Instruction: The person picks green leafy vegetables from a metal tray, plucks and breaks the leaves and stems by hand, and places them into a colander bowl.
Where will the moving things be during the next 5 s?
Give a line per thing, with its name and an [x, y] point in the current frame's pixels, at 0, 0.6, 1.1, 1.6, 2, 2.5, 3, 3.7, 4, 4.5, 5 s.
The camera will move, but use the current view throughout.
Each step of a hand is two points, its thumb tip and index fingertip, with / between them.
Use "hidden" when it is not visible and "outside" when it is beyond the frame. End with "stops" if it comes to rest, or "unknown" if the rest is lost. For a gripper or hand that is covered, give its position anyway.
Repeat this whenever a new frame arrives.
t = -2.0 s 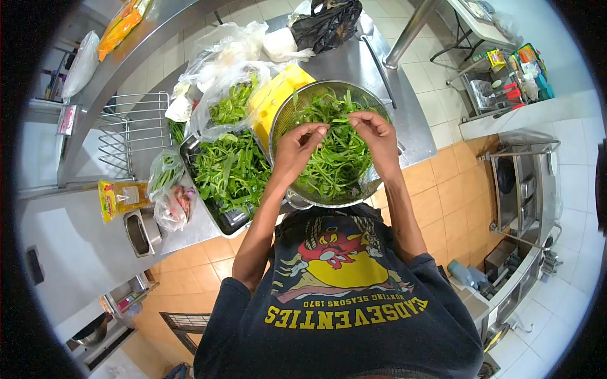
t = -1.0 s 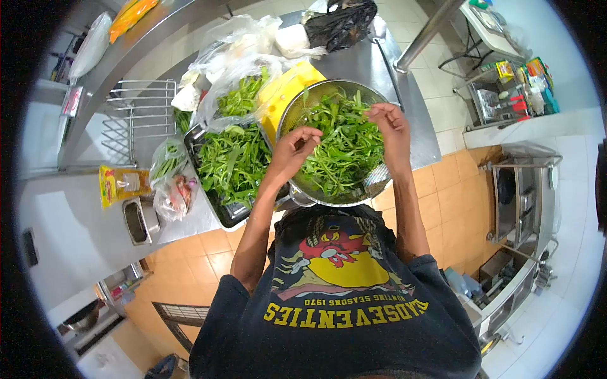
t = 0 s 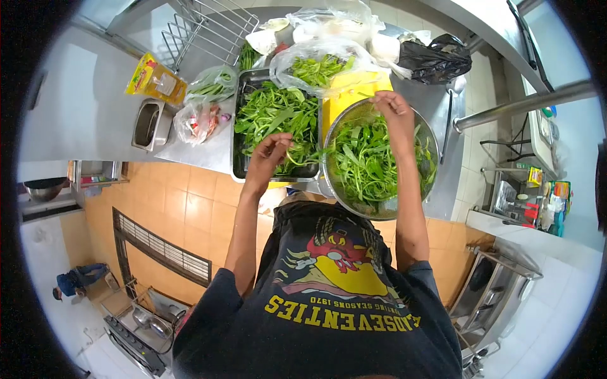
green leafy sprig: [298, 156] [263, 147] [381, 142] [404, 152] [400, 154] [398, 153] [410, 157] [407, 157] [405, 161] [424, 170] [415, 163]
left hand: [285, 142]/[290, 138] [256, 132]/[261, 127] [377, 124]/[381, 118] [402, 141]/[403, 127] [394, 145]/[388, 127] [385, 136]/[378, 122] [306, 69]/[311, 62] [398, 157]/[400, 151] [401, 162]/[400, 156] [325, 107]/[330, 104] [367, 130]/[371, 121]
right hand: [377, 101]/[375, 94] [328, 104]/[328, 96] [396, 163]/[400, 153] [412, 167]/[417, 162] [405, 163]/[410, 158] [409, 164]/[412, 161] [416, 166]/[418, 162] [411, 165]/[413, 162] [409, 166]/[411, 164] [418, 168]/[420, 161] [416, 163]/[416, 157]

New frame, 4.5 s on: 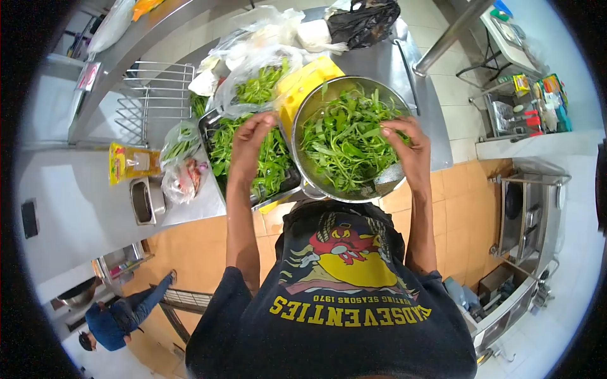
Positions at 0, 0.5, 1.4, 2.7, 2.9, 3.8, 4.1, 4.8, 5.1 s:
green leafy sprig: [391, 133] [379, 129] [370, 126] hidden hidden hidden hidden hidden hidden
green leafy sprig: hidden hidden hidden [380, 135] [377, 136] [365, 135] [366, 127] [362, 118] [364, 120]
left hand: [270, 121]/[275, 115] [313, 123]/[314, 113] [290, 130]/[289, 123] [236, 144]/[233, 138] [274, 136]/[273, 129] [346, 138]/[346, 132] [359, 136]/[358, 126] [343, 119]/[339, 115] [346, 121]/[342, 117]
right hand: [383, 133]/[382, 126] [380, 129]/[378, 123] [374, 131]/[370, 119] [385, 135]/[382, 128] [380, 138]/[378, 133] [374, 137]/[376, 133] [373, 132]/[375, 127] [385, 126]/[377, 119] [383, 120]/[376, 118]

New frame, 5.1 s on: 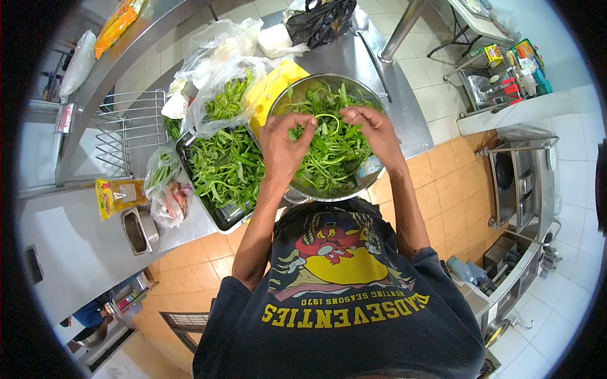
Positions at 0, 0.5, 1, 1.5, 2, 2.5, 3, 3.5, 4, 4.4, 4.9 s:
green leafy sprig: [330, 117] [331, 125] [329, 131] [337, 130] [338, 122] [327, 129] [331, 131] [219, 167] hidden hidden hidden
green leafy sprig: hidden hidden hidden hidden hidden hidden hidden [330, 146] [331, 143] [341, 117] [300, 105]
left hand: [312, 122]/[308, 118] [324, 131]/[322, 120] [325, 135]/[322, 131] [302, 128]/[306, 127] [207, 159]/[206, 151] [307, 138]/[307, 129] [326, 140]/[322, 131] [212, 171]/[201, 161] [287, 144]/[285, 135] [330, 128]/[328, 113] [296, 103]/[296, 97]
right hand: [349, 113]/[343, 113] [340, 130]/[339, 126] [335, 133]/[335, 129] [340, 128]/[338, 125] [340, 122]/[338, 118] [335, 129]/[333, 124] [339, 130]/[336, 123] [335, 143]/[333, 139] [346, 143]/[345, 137] [350, 120]/[349, 112] [357, 111]/[356, 94]

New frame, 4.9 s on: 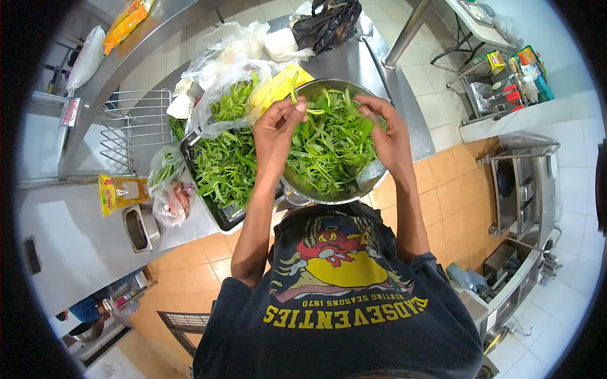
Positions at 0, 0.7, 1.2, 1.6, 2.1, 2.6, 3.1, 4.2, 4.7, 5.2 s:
green leafy sprig: [305, 108] [325, 125] [331, 129] [333, 135] [353, 124] [353, 121] [351, 129] [335, 130] [340, 129] [334, 133]
left hand: [301, 106]/[302, 101] [319, 127]/[320, 125] [320, 129]/[321, 118] [326, 140]/[326, 132] [294, 123]/[297, 122] [211, 162]/[204, 154] [310, 128]/[309, 116] [327, 136]/[325, 129] [333, 135]/[329, 129] [331, 139]/[329, 135]
right hand: [361, 115]/[360, 99] [337, 138]/[336, 130] [345, 138]/[343, 130] [343, 139]/[342, 132] [354, 126]/[354, 121] [357, 121]/[355, 115] [356, 126]/[354, 123] [341, 137]/[340, 126] [347, 132]/[344, 124] [341, 136]/[341, 130]

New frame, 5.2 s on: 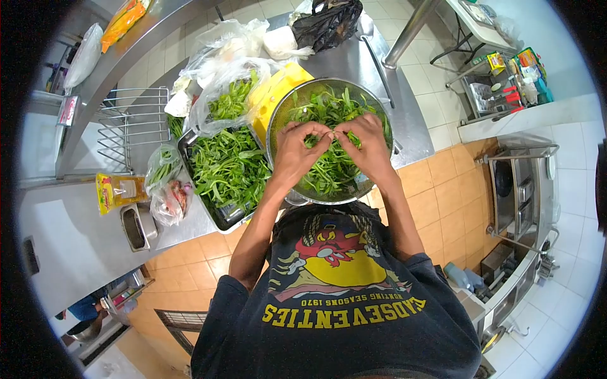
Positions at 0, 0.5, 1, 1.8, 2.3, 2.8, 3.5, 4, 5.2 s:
green leafy sprig: [334, 134] [365, 132] [340, 128] [333, 135] [221, 162] hidden hidden hidden hidden
green leafy sprig: hidden hidden hidden hidden hidden [328, 151] [341, 130] [327, 121] [328, 131]
left hand: [330, 139]/[328, 135] [275, 134]/[277, 128] [210, 155]/[206, 145] [331, 144]/[327, 137] [214, 164]/[209, 156] [241, 154]/[239, 145] [334, 133]/[333, 122] [309, 118]/[313, 113] [321, 131]/[316, 119]
right hand: [341, 137]/[341, 131] [357, 131]/[356, 127] [339, 131]/[337, 124] [340, 136]/[338, 127] [350, 140]/[348, 133] [331, 150]/[332, 146] [350, 129]/[348, 126] [358, 122]/[356, 111] [344, 137]/[340, 130]

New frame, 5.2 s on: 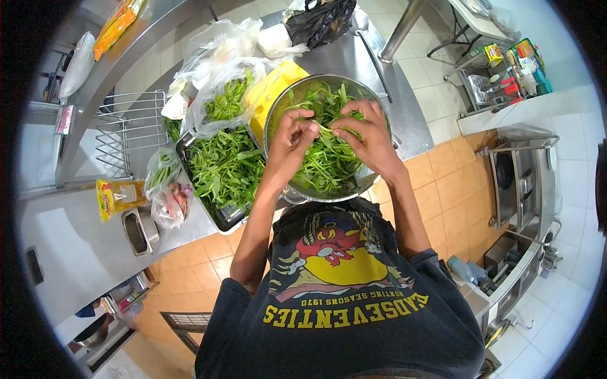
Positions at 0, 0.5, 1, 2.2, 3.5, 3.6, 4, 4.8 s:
green leafy sprig: [324, 128] [328, 129] [348, 114] [341, 123] [358, 125] [361, 124] [348, 124] [333, 128]
left hand: [318, 129]/[312, 116] [316, 132]/[313, 120] [274, 121]/[271, 108] [327, 120]/[328, 114] [321, 129]/[323, 127] [300, 122]/[306, 120] [220, 145]/[221, 140] [322, 136]/[317, 118]
right hand: [341, 134]/[336, 127] [340, 131]/[338, 126] [360, 119]/[358, 111] [352, 121]/[350, 118] [346, 130]/[343, 128] [348, 129]/[345, 126] [348, 129]/[343, 123] [345, 132]/[346, 119]

